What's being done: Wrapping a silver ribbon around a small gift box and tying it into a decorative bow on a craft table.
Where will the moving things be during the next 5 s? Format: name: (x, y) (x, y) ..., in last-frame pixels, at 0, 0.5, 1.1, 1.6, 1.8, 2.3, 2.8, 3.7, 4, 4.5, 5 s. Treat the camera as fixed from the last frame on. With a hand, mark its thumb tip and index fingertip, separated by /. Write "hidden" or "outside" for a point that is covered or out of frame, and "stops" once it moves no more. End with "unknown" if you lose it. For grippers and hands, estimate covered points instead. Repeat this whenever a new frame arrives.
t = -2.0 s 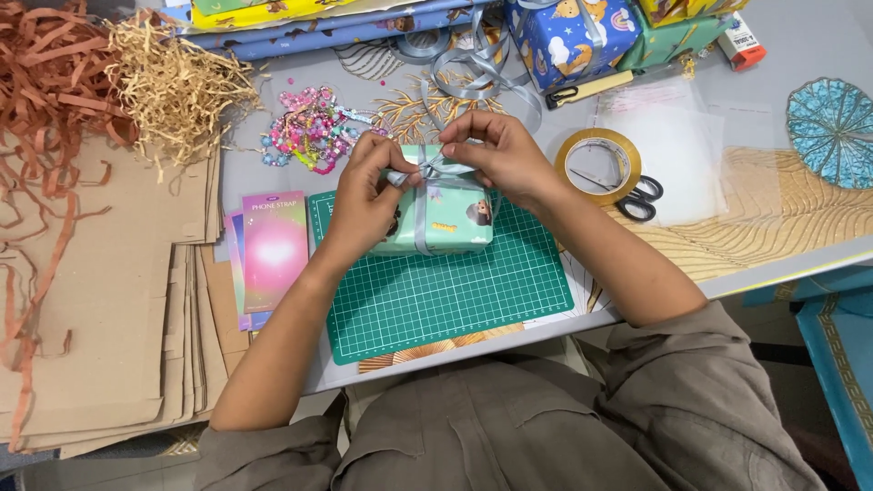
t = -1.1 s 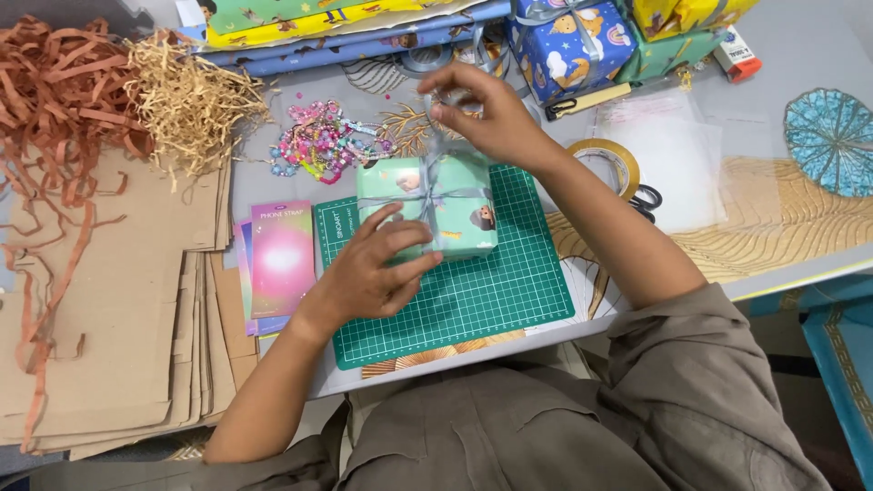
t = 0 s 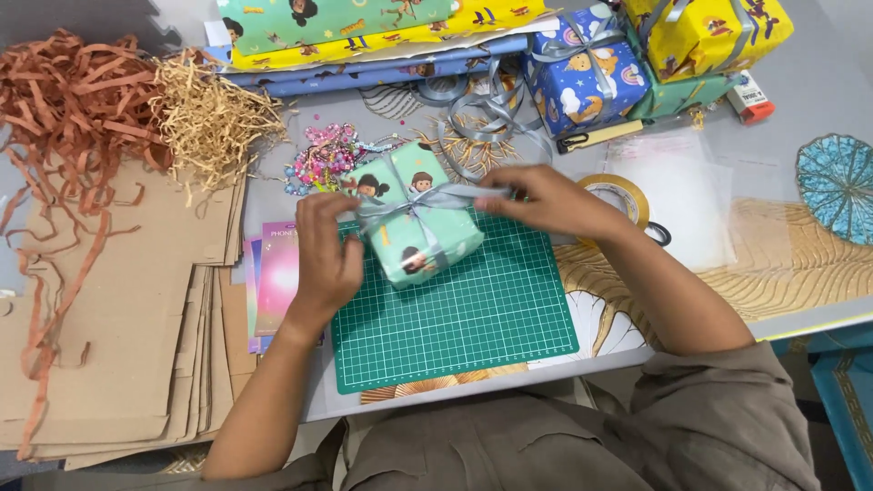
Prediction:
mint green wrapped gift box: (413, 214) (414, 227) (423, 225) (423, 225) (423, 225) (423, 225) (423, 225) (428, 258) stops
silver ribbon: (411, 203) (416, 218) (417, 219) (418, 220) (417, 220) (424, 216) (430, 215) (430, 247) stops
left hand: (346, 239)/(362, 206) (361, 203)/(368, 199) (366, 213)/(361, 210) (368, 213)/(370, 206) (368, 213)/(369, 207) (369, 215)/(369, 217) (351, 200)/(347, 174) (383, 215)/(379, 190) stops
right hand: (482, 210)/(473, 200) (466, 239)/(461, 193) (481, 210)/(481, 181) (479, 232)/(462, 198) (471, 215)/(468, 196) (476, 207)/(474, 197) (488, 178)/(475, 154) (417, 200)/(405, 185) (410, 195)/(407, 196) (416, 202)/(415, 205) (427, 191)/(414, 190)

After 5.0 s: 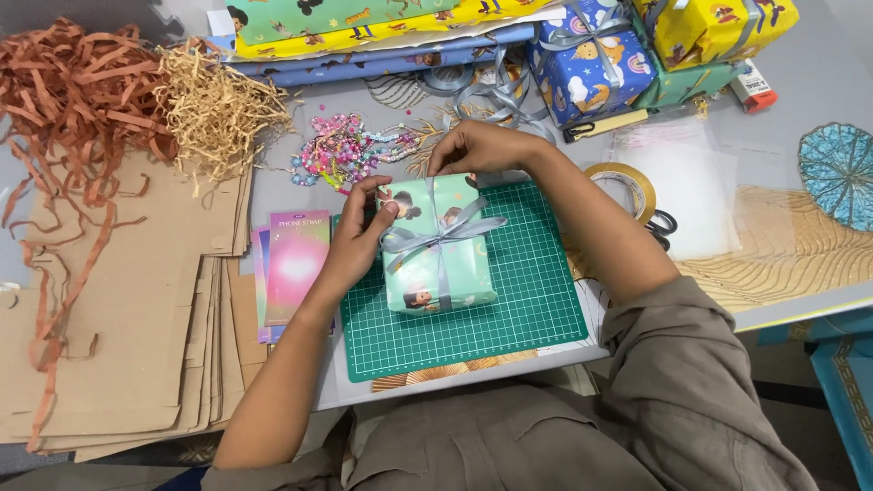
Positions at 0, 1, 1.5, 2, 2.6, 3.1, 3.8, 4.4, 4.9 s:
mint green wrapped gift box: (436, 244) (435, 247) (436, 246) (438, 247) (438, 247) (456, 246) (462, 241) (466, 242) (461, 226)
silver ribbon: (439, 236) (438, 241) (441, 241) (441, 240) (441, 237) (461, 239) (471, 230) (470, 225) (464, 201)
left hand: (392, 204)/(388, 178) (392, 205)/(390, 180) (392, 205)/(392, 180) (391, 205)/(391, 179) (393, 202)/(391, 177) (410, 224)/(387, 205) (396, 227)/(402, 216) (397, 237)/(401, 230) (395, 237)/(394, 227)
right hand: (436, 178)/(423, 177) (435, 185)/(428, 185) (432, 173)/(425, 174) (432, 199)/(422, 191) (424, 190)/(425, 189) (432, 179)/(417, 163) (492, 234)/(495, 230) (485, 227)/(488, 220) (478, 200)/(482, 194)

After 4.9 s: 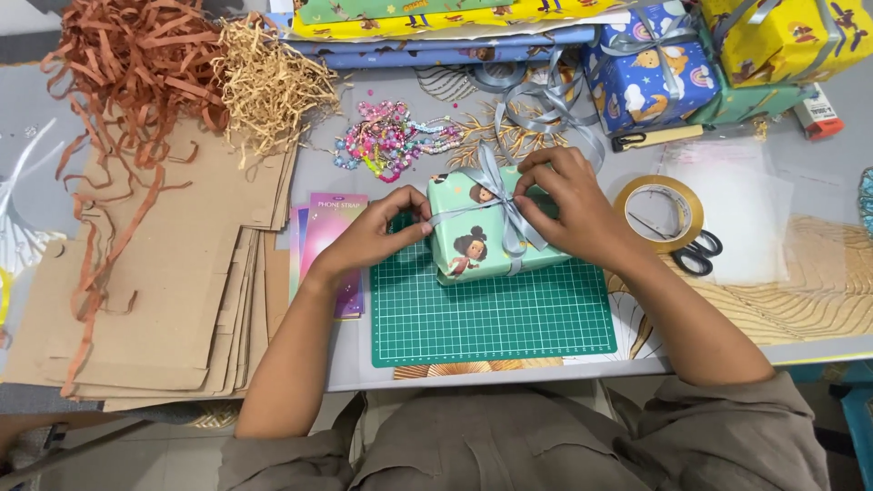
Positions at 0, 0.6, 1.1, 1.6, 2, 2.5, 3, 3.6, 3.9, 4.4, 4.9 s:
mint green wrapped gift box: (498, 225) (496, 222) (492, 212) (494, 213) (494, 220) (494, 214) stops
left hand: (429, 229)/(430, 219) (429, 224)/(426, 216) (422, 203)/(420, 197) (420, 200)/(422, 201) (429, 219)/(427, 216) (429, 214)/(423, 214) (422, 196)/(422, 199) (427, 207)/(423, 201) (428, 209)/(426, 204) (424, 212)/(419, 206) (422, 203)/(413, 210)

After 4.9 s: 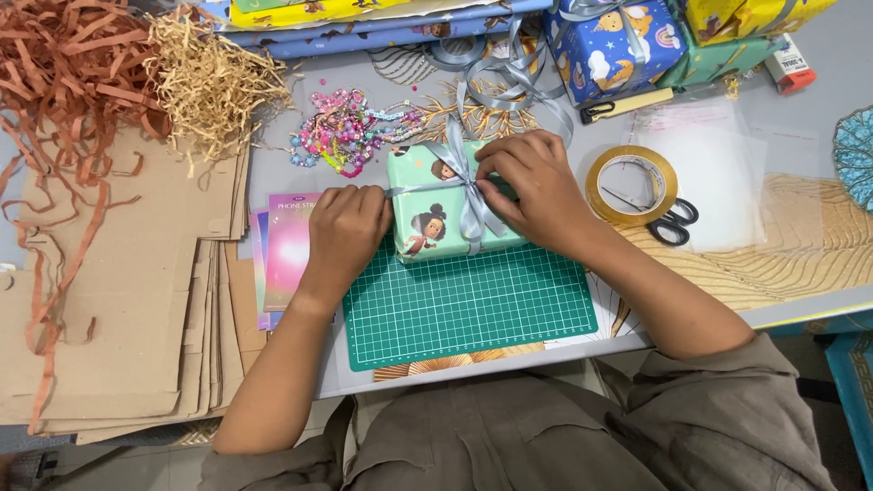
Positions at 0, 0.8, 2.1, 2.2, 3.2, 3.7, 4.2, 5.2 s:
mint green wrapped gift box: (457, 200) (457, 202) (466, 201) (464, 201) (465, 220) stops
silver ribbon: (468, 181) (467, 184) (488, 218) (481, 222) (503, 162) (484, 168) (459, 159) (468, 213)
left hand: (385, 200)/(377, 208) (395, 196)/(395, 193) (467, 253)/(468, 220) (467, 256)/(464, 226) (415, 174)/(403, 173) (468, 141)/(474, 174) (378, 145)/(369, 131) (447, 185)/(470, 173)
right hand: (480, 181)/(480, 178) (478, 183)/(479, 180) (656, 327)/(617, 313) (571, 248)/(552, 246) (534, 114)/(523, 109) (421, 120)/(400, 112) (541, 111)/(541, 72) (462, 247)/(483, 239)

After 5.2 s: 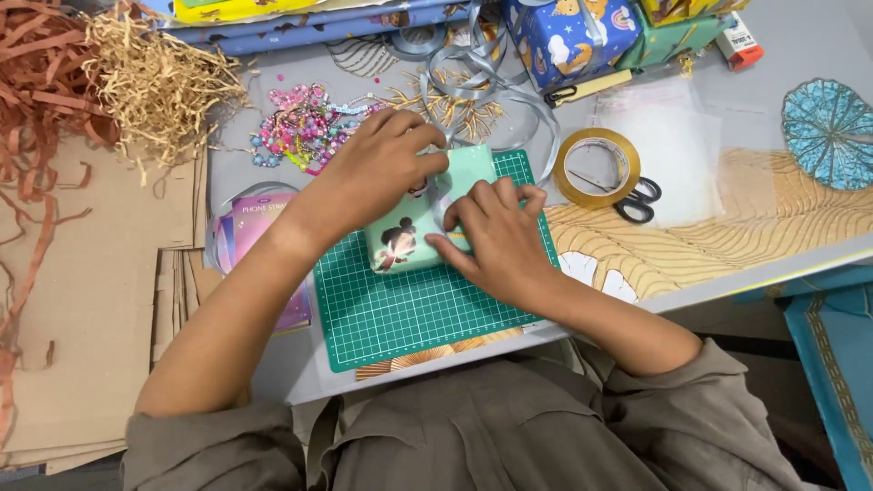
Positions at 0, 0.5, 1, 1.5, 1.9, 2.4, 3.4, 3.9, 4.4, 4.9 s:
silver ribbon: (438, 205) (445, 201) (450, 213) (462, 246) (433, 190) (453, 226) (447, 212) (440, 216) (432, 214) (436, 220)
left hand: (415, 177)/(438, 164) (425, 177)/(425, 176) (433, 169)/(435, 164) (455, 225)/(466, 221) (464, 241)/(453, 242) (442, 206)/(444, 198) (411, 162)/(423, 155) (407, 166)/(422, 158) (395, 170)/(412, 163) (325, 231)/(326, 211)
right hand: (434, 238)/(454, 229) (458, 221)/(455, 218) (467, 270)/(467, 239) (471, 266)/(474, 260) (481, 264)/(482, 271) (464, 280)/(478, 274) (466, 276)/(473, 274) (467, 274)/(475, 275) (471, 272)/(474, 269) (516, 270)/(519, 250)

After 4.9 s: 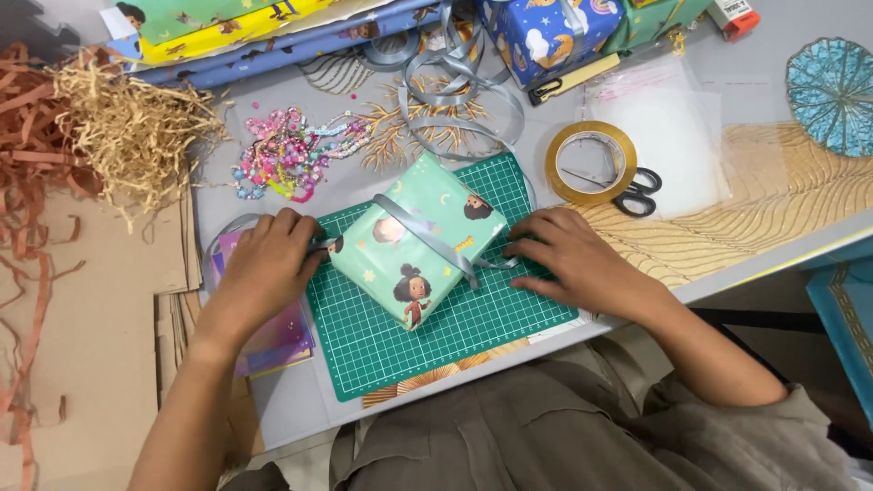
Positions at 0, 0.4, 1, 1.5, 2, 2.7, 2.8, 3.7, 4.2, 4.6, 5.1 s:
mint green wrapped gift box: (417, 240) (414, 255) (408, 269) (409, 271) (406, 282) (395, 270) (396, 269) (404, 273) (401, 284) stops
silver ribbon: (426, 237) (423, 247) (415, 256) (414, 257) (412, 264) (412, 250) (411, 249) (433, 267) (452, 269) (417, 271) (426, 280)
left hand: (314, 260)/(313, 239) (289, 254)/(279, 252) (273, 302)/(272, 308) (276, 348)/(281, 341) (336, 365)/(315, 346) (272, 369)/(274, 376) (263, 352)/(269, 362) (408, 263)/(425, 235) (403, 281)/(422, 253) (385, 243)/(392, 224) (396, 225)/(401, 233)
right hand: (512, 281)/(514, 259) (543, 281)/(544, 273) (541, 291)/(539, 277) (547, 203)/(553, 207) (494, 281)/(416, 185) (461, 294)/(406, 207) (451, 291)/(410, 212) (491, 262)/(462, 192) (563, 208)/(563, 206) (512, 217)/(508, 205) (346, 202)/(325, 214)

